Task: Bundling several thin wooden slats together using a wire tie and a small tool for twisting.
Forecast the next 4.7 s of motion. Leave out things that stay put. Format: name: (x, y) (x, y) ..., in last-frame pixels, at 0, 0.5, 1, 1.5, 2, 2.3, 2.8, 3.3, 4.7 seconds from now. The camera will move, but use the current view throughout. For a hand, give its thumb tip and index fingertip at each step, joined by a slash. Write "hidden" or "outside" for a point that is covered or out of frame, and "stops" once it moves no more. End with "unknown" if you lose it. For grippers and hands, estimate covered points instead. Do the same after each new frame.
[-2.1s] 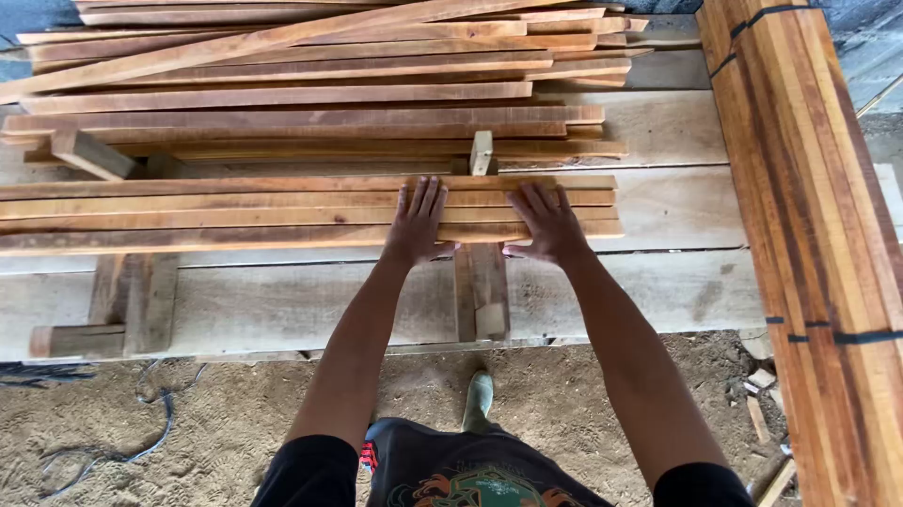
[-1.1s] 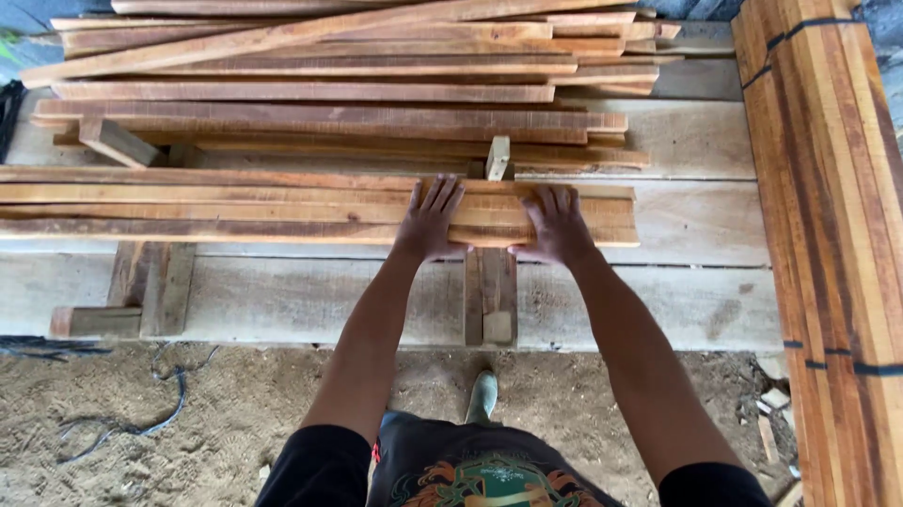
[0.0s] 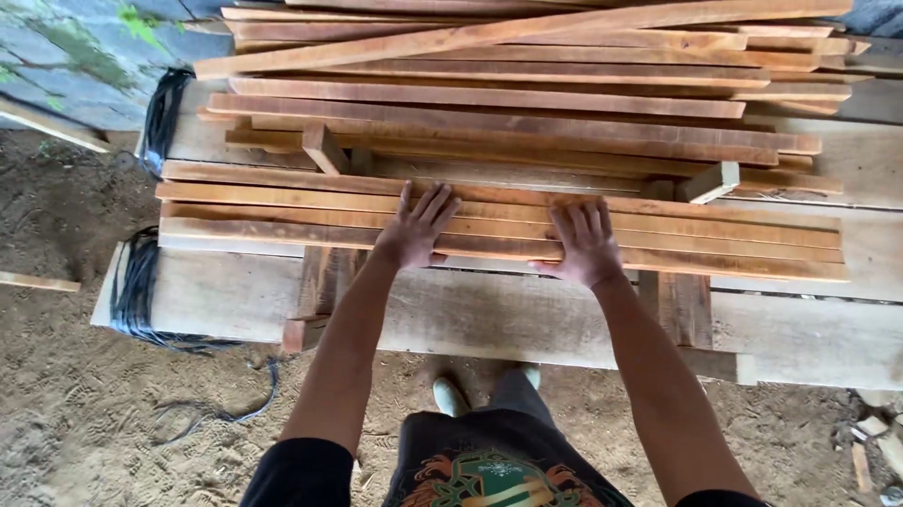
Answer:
stack of thin wooden slats: (494, 246) (494, 246) (494, 246) (494, 246) (494, 246) (494, 246) (474, 255) (478, 255) (467, 251)
left hand: (440, 257)/(459, 202) (448, 260)/(460, 201) (329, 250)/(335, 194) (326, 243)/(325, 192) (323, 252)/(327, 195) (314, 249)/(301, 200) (241, 263)/(204, 224) (245, 266)/(210, 225) (199, 235)/(180, 216)
right hand: (531, 258)/(548, 208) (503, 265)/(514, 199) (366, 251)/(364, 183) (351, 250)/(345, 187) (350, 255)/(363, 194) (337, 245)/(352, 204) (297, 246)/(295, 222) (321, 245)/(319, 223) (281, 228)/(292, 213)

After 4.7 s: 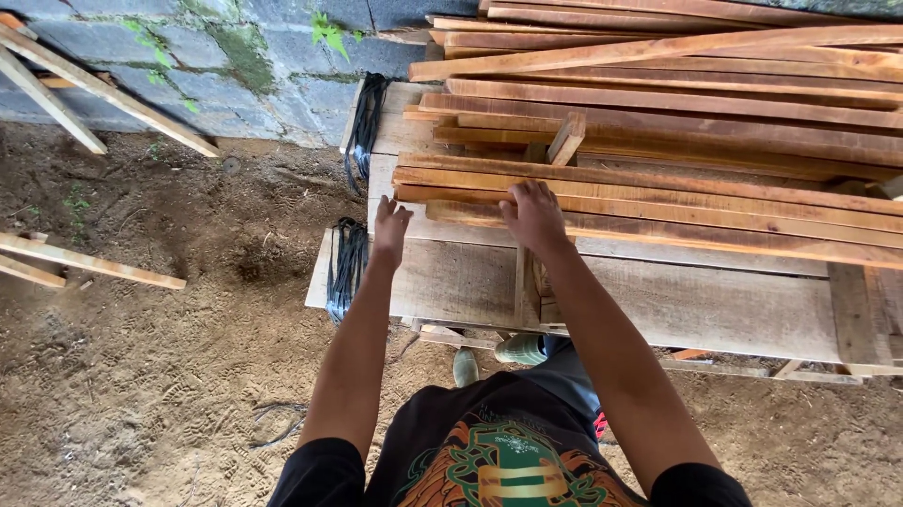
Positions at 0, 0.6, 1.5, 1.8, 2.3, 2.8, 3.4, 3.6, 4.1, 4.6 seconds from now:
stack of thin wooden slats: (691, 203) (691, 203) (691, 203) (691, 203) (691, 203) (691, 203) (671, 194) (673, 193) (689, 198) (692, 202)
left hand: (410, 215)/(382, 197) (404, 220)/(387, 191) (400, 231)/(395, 189) (420, 235)/(418, 197) (435, 238)/(435, 193) (437, 237)/(439, 197) (406, 214)/(387, 169) (402, 216)/(390, 168) (418, 222)/(409, 179) (431, 221)/(421, 175)
right hand: (506, 208)/(512, 195) (436, 203)/(444, 184) (440, 207)/(444, 185) (468, 211)/(471, 189) (464, 205)/(467, 186) (442, 205)/(445, 186) (437, 182)/(442, 163) (436, 180)/(443, 164) (476, 190)/(482, 175) (483, 188)/(490, 174)

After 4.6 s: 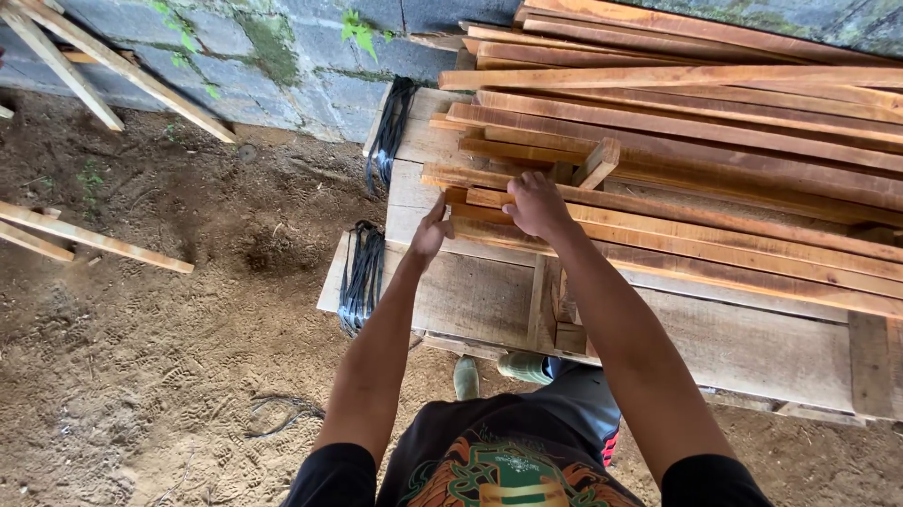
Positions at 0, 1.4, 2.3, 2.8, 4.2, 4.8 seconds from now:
stack of thin reddish wooden slats: (701, 218) (705, 223) (736, 230) (748, 220) stops
left hand: (453, 241)/(445, 192) (433, 228)/(415, 184) (468, 214)/(452, 181) (528, 241)/(527, 193) (662, 272)/(678, 203) (668, 270)/(683, 206)
right hand: (507, 210)/(515, 196) (488, 195)/(490, 176) (517, 195)/(520, 177) (577, 244)/(608, 203) (781, 292)/(803, 241) (814, 286)/(858, 248)

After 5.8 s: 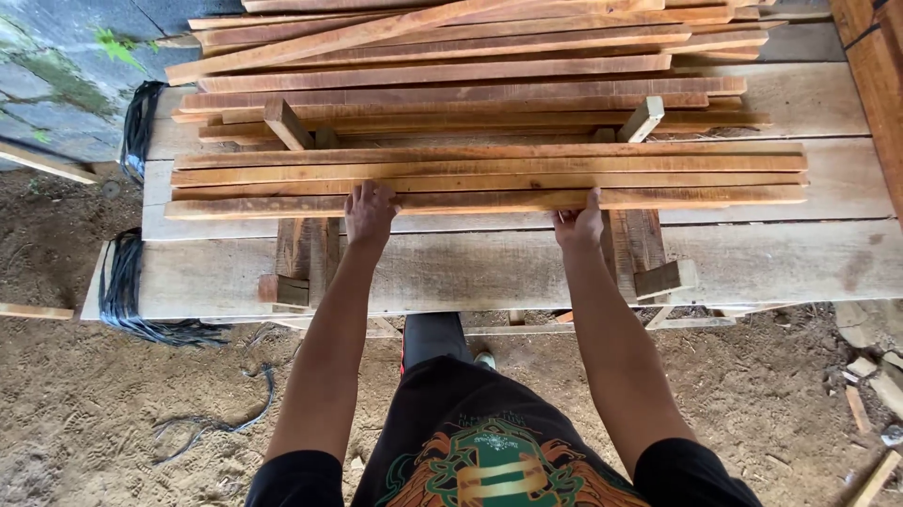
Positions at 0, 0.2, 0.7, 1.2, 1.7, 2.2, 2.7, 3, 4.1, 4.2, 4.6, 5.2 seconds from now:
stack of thin wooden slats: (483, 201) (482, 202) (480, 209) (477, 217) (476, 219) (472, 235) (473, 251) (471, 258) stops
left hand: (398, 210)/(390, 197) (397, 211)/(387, 196) (393, 220)/(389, 203) (391, 228)/(389, 204) (389, 230)/(386, 208) (384, 256)/(380, 240) (357, 260)/(363, 244) (364, 277)/(363, 257) (375, 217)/(369, 225) (368, 198)/(366, 198) (375, 178)/(374, 175) (379, 188)/(381, 179)
right hand: (605, 187)/(583, 201) (604, 190)/(584, 200) (604, 200)/(585, 198) (593, 216)/(608, 225) (541, 224)/(551, 201) (544, 251)/(556, 230) (567, 265)/(564, 248) (560, 271)/(560, 260) (560, 193)/(558, 200) (594, 180)/(581, 199) (589, 159)/(563, 175) (595, 177)/(570, 184)

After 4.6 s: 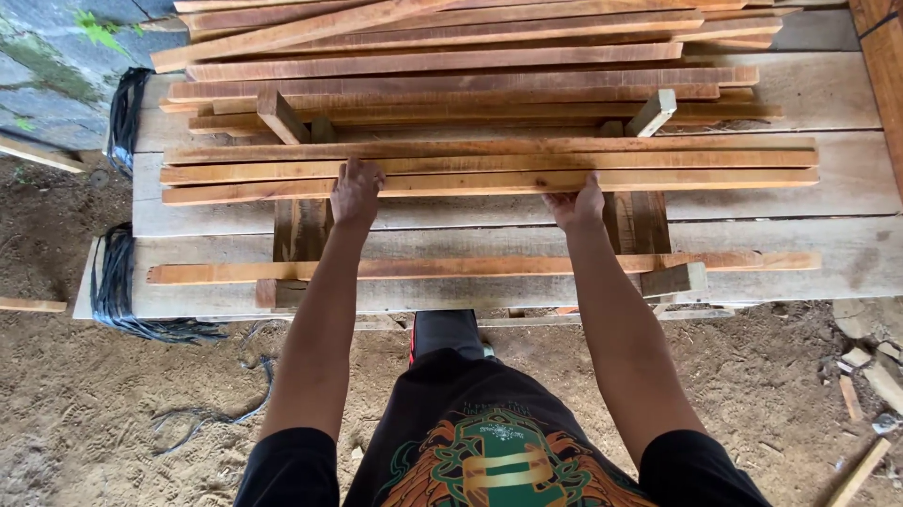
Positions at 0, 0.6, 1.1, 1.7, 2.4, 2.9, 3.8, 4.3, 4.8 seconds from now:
stack of thin wooden slats: (487, 183) (487, 191) (483, 213) (483, 228) (479, 264) (478, 264) (477, 225) (477, 238) (476, 254)
left hand: (378, 185)/(378, 181) (382, 194)/(384, 185) (373, 214)/(377, 202) (375, 243)/(374, 220) (368, 256)/(360, 259) (385, 258)/(374, 263) (373, 236)/(361, 214) (371, 240)/(356, 232) (373, 250)/(365, 247)
right hand: (601, 165)/(573, 180) (608, 184)/(582, 190) (594, 190)/(615, 200) (536, 239)/(553, 216) (543, 257)/(556, 252) (530, 257)/(546, 258) (559, 236)/(564, 207) (554, 240)/(568, 227) (552, 249)/(563, 238)

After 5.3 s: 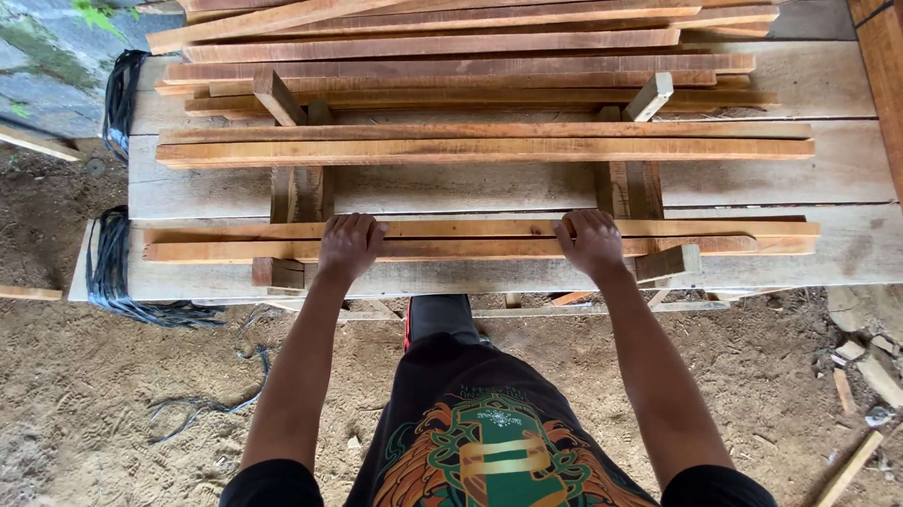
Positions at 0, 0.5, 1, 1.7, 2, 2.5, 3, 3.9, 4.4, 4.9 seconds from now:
left hand: (385, 227)/(372, 227) (381, 235)/(360, 222) (378, 237)/(374, 222) (369, 239)/(349, 219) (369, 236)/(362, 226) (381, 213)/(370, 209) (386, 226)/(356, 218) (362, 229)/(358, 233) (362, 232)/(359, 235) (358, 207)/(350, 222)
right hand: (554, 225)/(566, 226) (560, 234)/(571, 219) (561, 236)/(568, 220) (568, 232)/(592, 211) (572, 235)/(577, 221) (558, 215)/(571, 212) (553, 226)/(574, 216) (565, 224)/(570, 229) (568, 223)/(574, 224) (562, 179)/(567, 204)

